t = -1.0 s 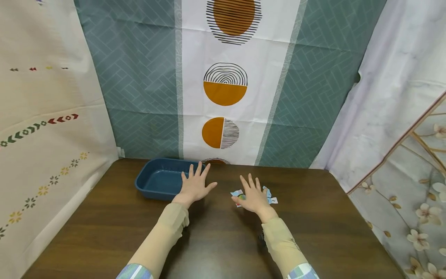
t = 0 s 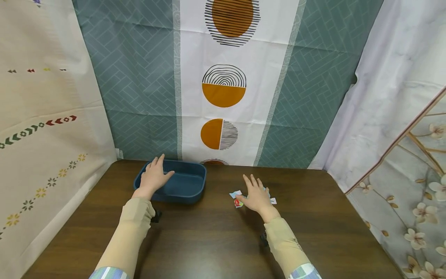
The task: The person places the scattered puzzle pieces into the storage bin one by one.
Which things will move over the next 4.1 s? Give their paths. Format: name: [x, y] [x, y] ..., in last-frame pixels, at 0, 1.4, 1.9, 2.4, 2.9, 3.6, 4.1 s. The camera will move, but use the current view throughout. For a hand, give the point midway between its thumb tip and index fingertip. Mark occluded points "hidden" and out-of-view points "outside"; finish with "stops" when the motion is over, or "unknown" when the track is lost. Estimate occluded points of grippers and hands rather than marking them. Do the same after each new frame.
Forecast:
dark blue plastic bin: [171, 181] [171, 182] [172, 182] [176, 185] [178, 186] stops
left hand: [165, 163] [134, 183] [136, 185] [139, 189] [142, 190] [144, 193] [144, 193]
right hand: [238, 185] [245, 187] [252, 186] [266, 185] [271, 194] [272, 201] [271, 202]

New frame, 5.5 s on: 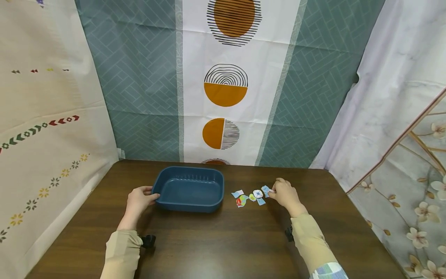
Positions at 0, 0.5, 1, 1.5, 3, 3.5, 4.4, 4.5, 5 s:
blue and white rectangular puzzle piece: [267, 191] [240, 171] [212, 169] [188, 177] [177, 189] stops
left hand: [153, 193] [153, 193] [159, 195] stops
right hand: [269, 195] [242, 176] [213, 175] [191, 180] [178, 190] [176, 190] [189, 179] [193, 176] [228, 172]

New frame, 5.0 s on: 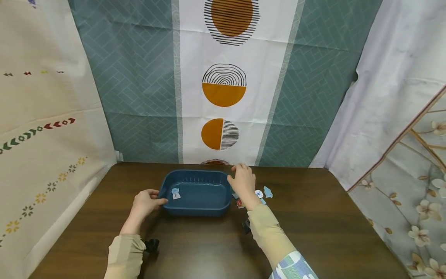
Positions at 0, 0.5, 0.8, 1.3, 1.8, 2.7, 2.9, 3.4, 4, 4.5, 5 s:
red and green puzzle piece: [240, 204] [240, 204] [240, 204] [242, 201] [242, 201] [244, 198] [246, 193] [243, 182] [222, 178] [207, 179] [194, 184]
right hand: [228, 173] [241, 185] [243, 192] [241, 200] [240, 203] [242, 199] [244, 195] [241, 183] [219, 178] [205, 179] [191, 185]

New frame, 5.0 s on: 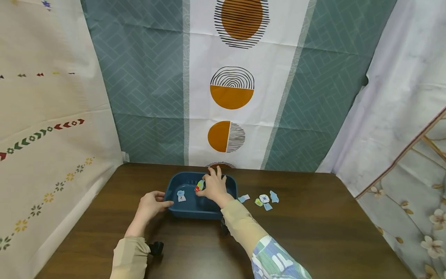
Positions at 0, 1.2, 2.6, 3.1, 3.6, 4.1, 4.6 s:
red and green puzzle piece: [200, 186] [193, 193] stops
right hand: [197, 187] [190, 194] [210, 173] [245, 169] [267, 177] [272, 192] [274, 197]

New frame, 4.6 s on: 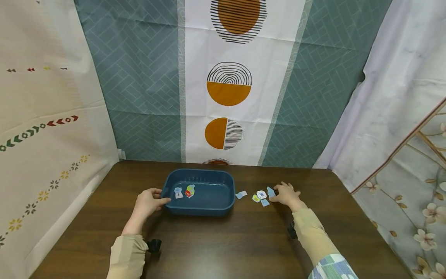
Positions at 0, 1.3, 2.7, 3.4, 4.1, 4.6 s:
light blue irregular puzzle piece: [271, 192] [269, 186] [217, 176] [202, 184] [201, 188] [200, 191]
right hand: [271, 194] [268, 189] [214, 178] [200, 187] [199, 192] [198, 194]

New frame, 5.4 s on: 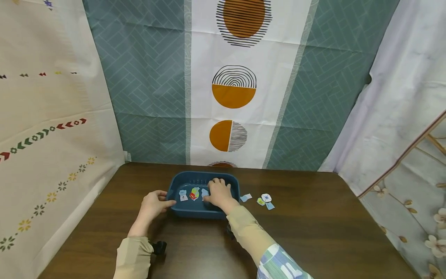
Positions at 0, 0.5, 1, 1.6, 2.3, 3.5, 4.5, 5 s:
light blue white-tipped puzzle piece: [246, 198] [246, 198] [246, 198] [246, 198] [245, 196] [247, 195] [238, 179] [225, 182]
right hand: [203, 193] [206, 186] [219, 180] [245, 183] [246, 196] [248, 196] [237, 179] [223, 183]

